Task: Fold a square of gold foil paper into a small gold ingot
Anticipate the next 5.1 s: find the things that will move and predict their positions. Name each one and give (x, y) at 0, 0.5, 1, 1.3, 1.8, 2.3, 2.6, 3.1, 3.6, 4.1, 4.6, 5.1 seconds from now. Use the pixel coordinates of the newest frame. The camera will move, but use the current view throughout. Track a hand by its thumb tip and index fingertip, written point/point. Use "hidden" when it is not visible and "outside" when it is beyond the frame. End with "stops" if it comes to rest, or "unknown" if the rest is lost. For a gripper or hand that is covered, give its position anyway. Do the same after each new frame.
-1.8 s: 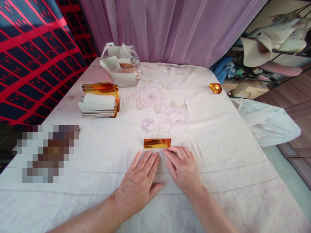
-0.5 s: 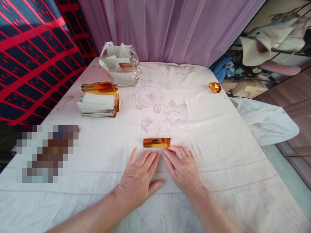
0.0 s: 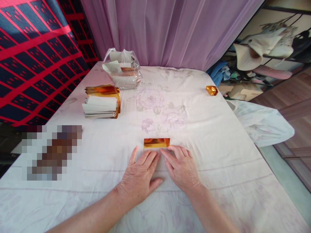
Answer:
left hand: (164, 179)/(160, 155) (154, 168)/(153, 154) (151, 167)/(152, 153) (160, 181)/(156, 158) (160, 181)/(155, 157) (160, 179)/(156, 157) (159, 176)/(156, 157) (159, 175)/(157, 157) (158, 175)/(156, 158) (159, 174)/(159, 158) (151, 174)/(151, 159) (145, 172)/(146, 159)
right hand: (167, 157)/(160, 150) (167, 158)/(159, 150) (167, 158)/(159, 150) (167, 157)/(159, 150) (167, 158)/(159, 150) (167, 158)/(159, 150) (166, 155)/(161, 150) (165, 154)/(163, 150) (173, 154)/(165, 152) (166, 153)/(164, 151) stops

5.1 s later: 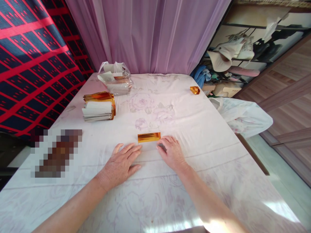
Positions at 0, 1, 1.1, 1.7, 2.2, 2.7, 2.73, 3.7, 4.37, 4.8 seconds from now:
left hand: (140, 164)/(141, 153) (141, 164)/(140, 156) (141, 164)/(140, 156) (157, 165)/(153, 148) (157, 167)/(154, 150) (143, 165)/(141, 152) (143, 165)/(141, 152) (145, 167)/(143, 151) (144, 165)/(144, 152) (144, 163)/(144, 152)
right hand: (159, 146)/(157, 145) (151, 148)/(156, 144) (154, 148)/(157, 144) (161, 146)/(159, 147) (161, 146)/(160, 147) (163, 145)/(160, 147) (163, 145)/(160, 146) (164, 157)/(158, 151) (169, 151)/(165, 144) (154, 161)/(151, 152)

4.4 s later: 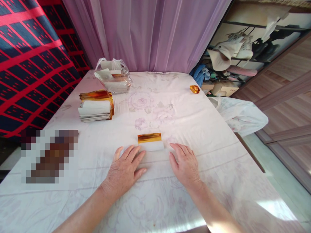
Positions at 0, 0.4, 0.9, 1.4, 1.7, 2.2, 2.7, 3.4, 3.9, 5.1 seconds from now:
gold foil paper sheet with white back: (150, 141) (150, 141) (150, 141) (150, 141) (149, 142) (150, 143) (149, 145) (149, 146) (150, 148) (148, 135)
left hand: (145, 166)/(144, 153) (144, 165)/(145, 153) (142, 163)/(144, 151) (142, 150)/(143, 144) (141, 150)/(143, 145) (144, 153)/(144, 146) (141, 148)/(142, 148) (141, 154)/(143, 147) (140, 153)/(143, 146) (147, 153)/(147, 148)
right hand: (170, 152)/(166, 145) (154, 162)/(151, 153) (160, 147)/(160, 139) (161, 147)/(159, 140) (161, 147)/(158, 142) (160, 150)/(160, 147) (163, 150)/(162, 154) (160, 140)/(158, 139) (162, 140)/(161, 142) (156, 150)/(148, 146)

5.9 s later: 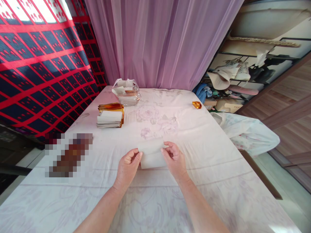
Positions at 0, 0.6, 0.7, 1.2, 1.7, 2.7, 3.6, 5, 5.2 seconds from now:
left hand: (143, 154)/(142, 155) (146, 159)/(149, 152) (154, 167)/(155, 156) (156, 171)/(155, 155) (154, 169)/(156, 158) (146, 163)/(150, 161) (144, 155)/(148, 144) (156, 169)/(159, 158) (157, 169)/(159, 158)
right hand: (162, 150)/(162, 145) (164, 150)/(164, 146) (164, 150)/(163, 146) (172, 158)/(166, 152) (172, 160)/(163, 156) (168, 164)/(162, 157) (167, 155)/(166, 158) (167, 155)/(165, 155) (166, 156)/(163, 154)

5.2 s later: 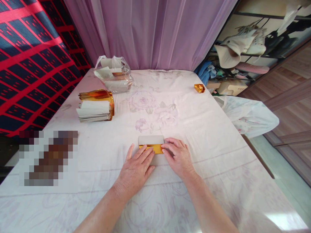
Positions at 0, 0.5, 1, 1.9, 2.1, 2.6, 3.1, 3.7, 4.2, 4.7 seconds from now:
left hand: (154, 165)/(157, 152) (153, 164)/(156, 152) (154, 164)/(156, 152) (154, 163)/(155, 152) (154, 163)/(156, 152) (153, 164)/(155, 151) (154, 164)/(155, 152) (146, 160)/(148, 150) stops
right hand: (165, 148)/(161, 147) (163, 149)/(161, 147) (160, 150)/(162, 147) (164, 149)/(157, 147) (162, 151)/(154, 148) (162, 150)/(155, 149) (162, 151)/(155, 150) (162, 151)/(156, 146) (160, 152)/(156, 148) (161, 152)/(157, 149)

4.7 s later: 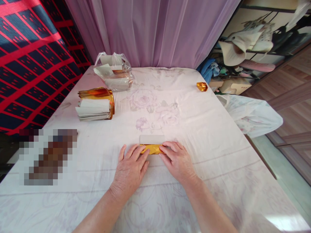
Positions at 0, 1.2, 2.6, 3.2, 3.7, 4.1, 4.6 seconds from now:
left hand: (146, 160)/(150, 151) (147, 160)/(149, 150) (148, 162)/(151, 152) (147, 162)/(152, 152) (146, 162)/(152, 152) (146, 161)/(151, 152) (151, 165)/(154, 154)
right hand: (161, 152)/(158, 149) (163, 150)/(159, 149) (161, 150)/(159, 145) (162, 149)/(159, 146) (173, 148)/(164, 146) (160, 150)/(152, 149) (160, 148)/(154, 149)

